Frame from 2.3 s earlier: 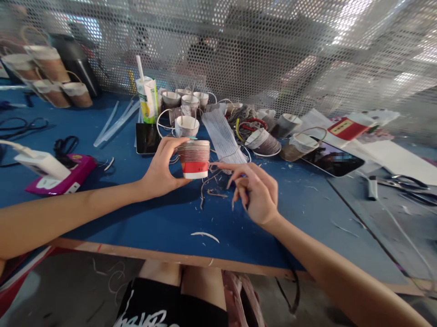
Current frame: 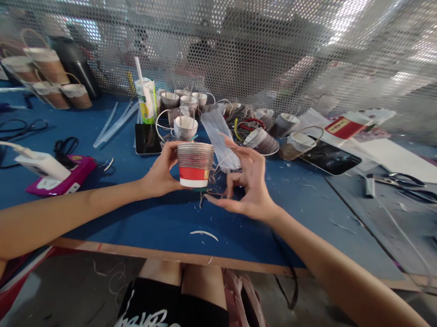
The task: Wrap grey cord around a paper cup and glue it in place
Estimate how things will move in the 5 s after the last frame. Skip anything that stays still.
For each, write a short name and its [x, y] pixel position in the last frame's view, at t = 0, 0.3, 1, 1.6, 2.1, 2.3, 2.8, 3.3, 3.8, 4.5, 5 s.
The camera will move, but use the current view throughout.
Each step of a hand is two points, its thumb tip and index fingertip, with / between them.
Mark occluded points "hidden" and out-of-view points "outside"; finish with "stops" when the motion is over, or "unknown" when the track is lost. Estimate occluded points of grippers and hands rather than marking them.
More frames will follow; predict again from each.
red paper cup wrapped in grey cord: [195, 164] [197, 169] [194, 160] [188, 157] [187, 152] [188, 154] [189, 154] [189, 155] [188, 153] stops
blue hot glue gun: hidden hidden hidden [247, 182] [254, 176] [260, 171] [248, 177] [246, 178] [250, 176] [252, 172] [249, 164]
grey cord: [214, 170] [215, 171] [212, 169] [209, 163] [210, 159] [210, 162] hidden hidden hidden [206, 153] [208, 153]
left hand: [196, 192]/[187, 149] [197, 195]/[193, 144] [195, 181]/[186, 144] [189, 172]/[186, 141] [192, 174]/[177, 136] [191, 177]/[178, 136] [193, 178]/[178, 137] [193, 178]/[180, 137] [192, 177]/[175, 136] [193, 177]/[174, 135] [192, 177]/[172, 134]
right hand: [216, 194]/[233, 155] [211, 190]/[220, 153] [237, 178]/[237, 174] [251, 192]/[258, 182] unknown

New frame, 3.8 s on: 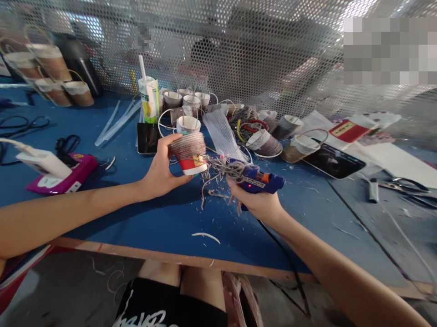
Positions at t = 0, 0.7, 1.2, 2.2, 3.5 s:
red paper cup wrapped in grey cord: [190, 153] [190, 152] [188, 152] [196, 161] [194, 163]
blue hot glue gun: [254, 179] [256, 175] [252, 166] hidden hidden
grey cord: hidden [209, 154] [211, 154] [213, 166] [214, 167]
left hand: [194, 178]/[179, 136] [195, 178]/[177, 136] [194, 179]/[175, 135] [196, 182]/[190, 139] [195, 187]/[182, 145]
right hand: [224, 181]/[235, 194] [225, 179]/[238, 192] [232, 172]/[247, 180] [239, 170]/[228, 177] [249, 170]/[239, 184]

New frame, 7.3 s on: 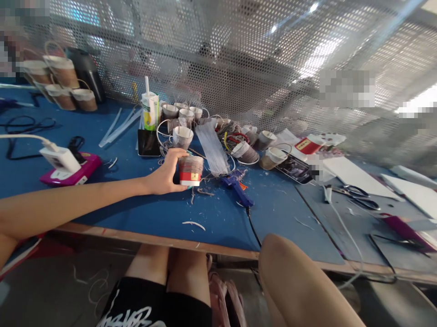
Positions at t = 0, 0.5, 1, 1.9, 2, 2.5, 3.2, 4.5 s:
red paper cup wrapped in grey cord: [191, 171] [190, 170] [192, 169] [190, 173] [190, 172] [190, 171] [188, 163] [189, 162]
blue hot glue gun: [236, 187] [236, 187] [236, 187] [236, 187] [237, 185] [252, 161] [242, 165] [236, 167]
grey cord: hidden hidden hidden [208, 178] [208, 178] [208, 175] [205, 173] [205, 168]
left hand: [187, 186]/[189, 156] [187, 186]/[188, 156] [186, 181]/[194, 153] [187, 184]/[194, 157] [187, 184]/[193, 157] [186, 182]/[191, 155] [184, 177]/[190, 151] [187, 176]/[187, 149]

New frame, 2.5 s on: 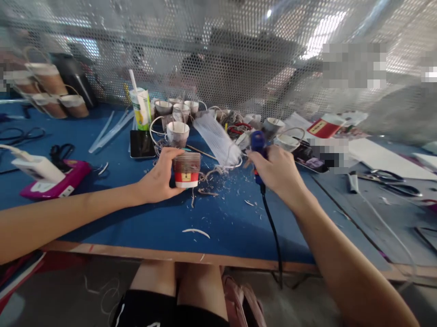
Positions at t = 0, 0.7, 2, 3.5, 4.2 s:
red paper cup wrapped in grey cord: [187, 170] [185, 161] [185, 160] [175, 148] [182, 157]
blue hot glue gun: [258, 150] [246, 156] [241, 158] hidden [230, 174]
grey cord: [208, 173] [205, 171] [204, 165] [194, 171] hidden
left hand: [185, 183]/[186, 151] [183, 177]/[185, 148] [186, 176]/[182, 145] [183, 167]/[163, 136] [187, 175]/[176, 142]
right hand: [246, 153]/[247, 164] [245, 150]/[231, 155] [236, 160]/[224, 168] unknown

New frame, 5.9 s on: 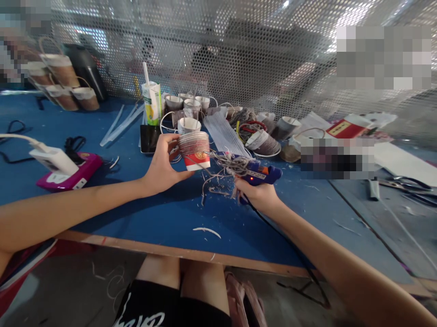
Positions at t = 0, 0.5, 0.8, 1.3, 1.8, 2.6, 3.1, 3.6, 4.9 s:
red paper cup wrapped in grey cord: [195, 151] [195, 150] [194, 150] [186, 146] [191, 152] [196, 155] [199, 158] [200, 155] [202, 155]
blue hot glue gun: [255, 172] [258, 169] [256, 168] [264, 165] [243, 184] stops
grey cord: hidden hidden hidden [210, 166] [214, 154] [218, 163] [214, 166] [218, 166] [227, 170]
left hand: [200, 171]/[182, 141] [197, 170]/[179, 140] [195, 171]/[176, 140] [192, 163]/[176, 133] [196, 170]/[188, 133] [196, 174]/[192, 137] [198, 175]/[196, 140] [198, 176]/[186, 142] [196, 181]/[186, 142]
right hand: [234, 180]/[238, 185] [237, 177]/[240, 179] [236, 176]/[241, 180] [258, 172]/[269, 174] [229, 190]/[226, 167] [243, 168]/[238, 169] [227, 178]/[221, 178] [244, 173]/[239, 179] [271, 157]/[259, 175]

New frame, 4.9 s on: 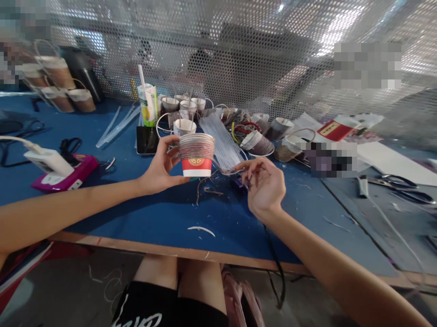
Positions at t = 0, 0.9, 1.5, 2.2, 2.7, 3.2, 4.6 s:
red paper cup wrapped in grey cord: [197, 155] [196, 158] [198, 169] [185, 149] [183, 154] [187, 156] [188, 156]
blue hot glue gun: [240, 180] [240, 180] [240, 180] [240, 180] [248, 183] [276, 149] [244, 171]
grey cord: [221, 170] [221, 174] [218, 173] [211, 165] [207, 166] [210, 168] hidden
left hand: [191, 181]/[180, 142] [192, 182]/[181, 143] [197, 190]/[193, 143] [193, 168]/[176, 132] [188, 169]/[179, 139] [191, 173]/[184, 140] [196, 173]/[186, 140]
right hand: [262, 157]/[251, 174] [263, 173]/[253, 177] [209, 185]/[221, 148] [236, 162]/[250, 151] [243, 194]/[254, 186] [266, 147]/[253, 155] [224, 182]/[235, 192]

